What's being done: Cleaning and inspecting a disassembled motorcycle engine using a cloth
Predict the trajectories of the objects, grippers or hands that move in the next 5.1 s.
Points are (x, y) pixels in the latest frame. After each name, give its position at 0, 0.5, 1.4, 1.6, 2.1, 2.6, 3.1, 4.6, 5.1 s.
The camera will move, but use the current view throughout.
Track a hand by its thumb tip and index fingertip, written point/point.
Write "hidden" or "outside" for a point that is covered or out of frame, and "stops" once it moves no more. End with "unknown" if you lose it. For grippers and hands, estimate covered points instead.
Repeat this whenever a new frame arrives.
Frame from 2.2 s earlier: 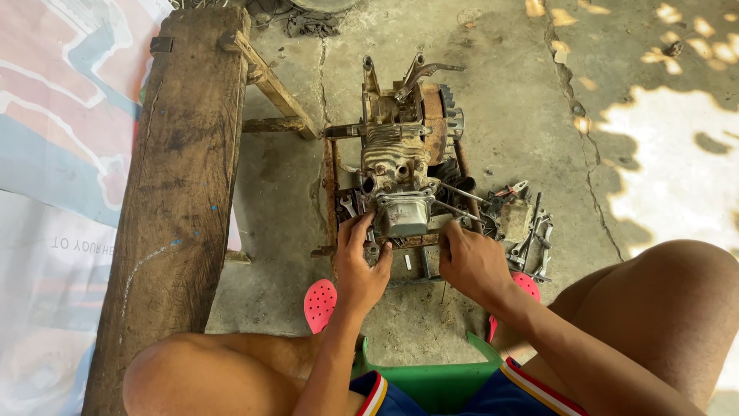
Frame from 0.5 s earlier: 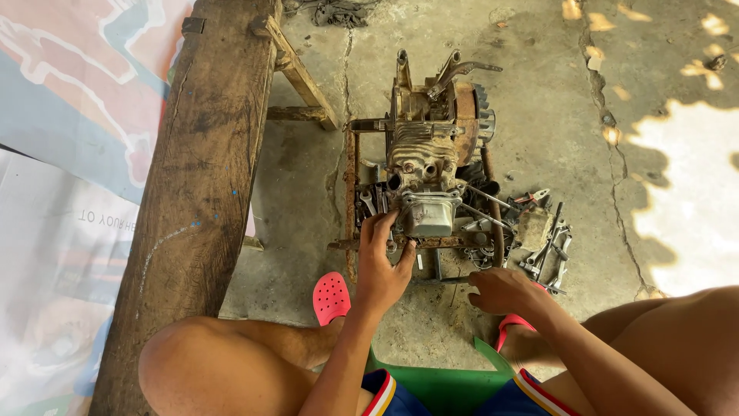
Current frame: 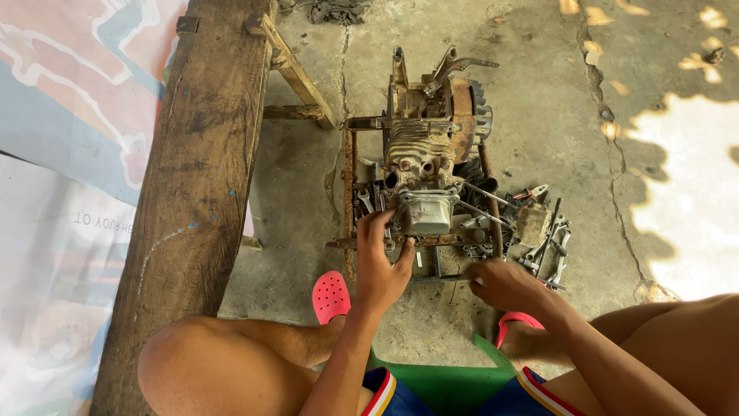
black cloth: (476, 185) (476, 185) (474, 197) (475, 229) (454, 272) (433, 254) (497, 197) (428, 261) (453, 256)
left hand: (408, 241)/(396, 212) (424, 252)/(423, 249) (439, 262)/(439, 244) (442, 273)/(445, 257) (453, 280)/(433, 251) (442, 261)/(415, 242) (420, 257)/(414, 240) (422, 236)/(426, 236) (448, 249)/(441, 251)
right hand: (472, 288)/(468, 282) (446, 260)/(446, 250) (455, 206)/(471, 195) (477, 209)/(483, 211) (450, 252)/(442, 244) (429, 262)/(429, 249) (491, 201)/(486, 189) (486, 213)/(487, 214) (481, 207)/(478, 204)

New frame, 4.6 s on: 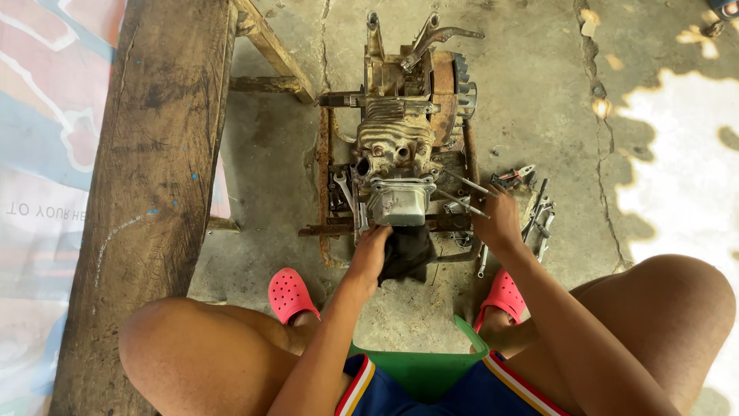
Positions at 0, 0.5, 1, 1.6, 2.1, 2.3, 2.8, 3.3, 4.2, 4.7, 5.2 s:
black cloth: (408, 253) (434, 248) (464, 248) (465, 245) (457, 236) (454, 239) (415, 263) (395, 281) (454, 207) (457, 174) (457, 174)
left hand: (403, 227)/(408, 226) (430, 240)/(423, 242) (460, 266)/(453, 239) (460, 258)/(454, 237) (451, 248)/(443, 229) (446, 248)/(440, 231) (425, 249)/(421, 238) (421, 260)/(421, 244) (407, 260)/(404, 239) (409, 258)/(414, 247) (425, 255)/(425, 241)
right hand: (471, 203)/(473, 204) (468, 195)/(464, 193) (467, 196)/(467, 196) (468, 190)/(471, 187) (479, 197)/(476, 193) (460, 177)/(461, 188) (438, 239)/(429, 228) (415, 246)/(414, 248) (462, 197)/(463, 197) (441, 225)/(433, 223) (422, 234)/(427, 247)

